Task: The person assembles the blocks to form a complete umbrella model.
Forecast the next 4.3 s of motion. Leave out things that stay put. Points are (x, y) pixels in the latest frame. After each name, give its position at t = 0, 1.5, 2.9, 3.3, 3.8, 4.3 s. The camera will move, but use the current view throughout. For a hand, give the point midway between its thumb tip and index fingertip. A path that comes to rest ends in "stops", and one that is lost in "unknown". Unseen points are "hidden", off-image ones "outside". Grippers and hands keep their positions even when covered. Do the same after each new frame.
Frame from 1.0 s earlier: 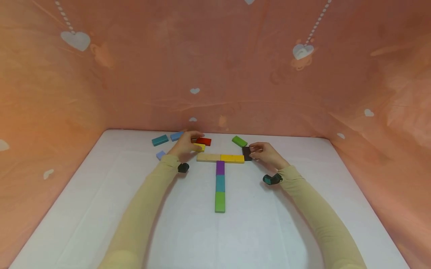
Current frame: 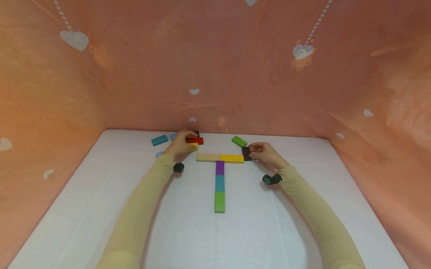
light yellow block: (193, 146) (190, 149) (215, 142) (217, 144) (218, 144) (221, 140)
left hand: (195, 142) (189, 151) (212, 143) (214, 144) (211, 144) (214, 140)

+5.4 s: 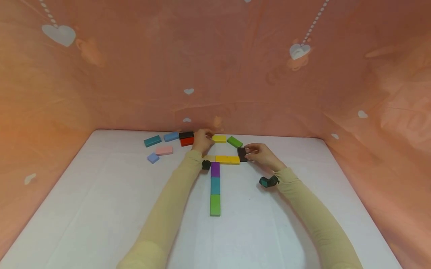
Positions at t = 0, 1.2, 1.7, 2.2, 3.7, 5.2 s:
left hand: (212, 139) (211, 136) (212, 136) (212, 136) (210, 134) (183, 141)

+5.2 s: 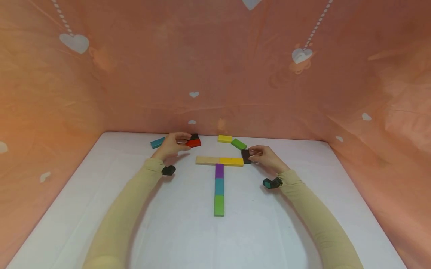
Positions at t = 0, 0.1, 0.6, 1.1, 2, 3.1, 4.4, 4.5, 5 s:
red block: (193, 143) (193, 143) (194, 143) (194, 143) (195, 147) (195, 145) (192, 153) stops
left hand: (188, 142) (187, 143) (188, 141) (187, 140) (190, 146) (191, 146) (188, 153) stops

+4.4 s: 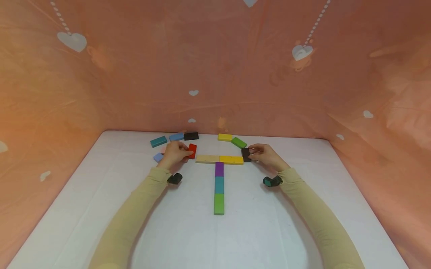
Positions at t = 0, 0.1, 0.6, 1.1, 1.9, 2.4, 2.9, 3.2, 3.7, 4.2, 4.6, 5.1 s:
left hand: (188, 152) (188, 152) (187, 153) (188, 153) (188, 153) (187, 151) (189, 140) stops

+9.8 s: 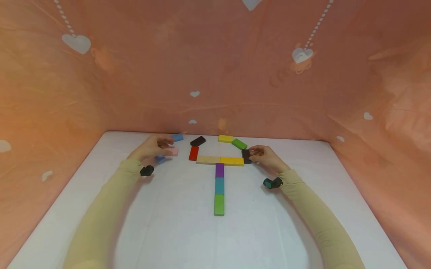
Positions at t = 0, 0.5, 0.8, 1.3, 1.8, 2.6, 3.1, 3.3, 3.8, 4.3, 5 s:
pink block: (171, 152) (171, 152) (172, 152) (190, 139) (208, 140) (213, 142) stops
left hand: (170, 148) (169, 151) (170, 150) (188, 139) (206, 139) (211, 141) (212, 140) (211, 140) (210, 139) stops

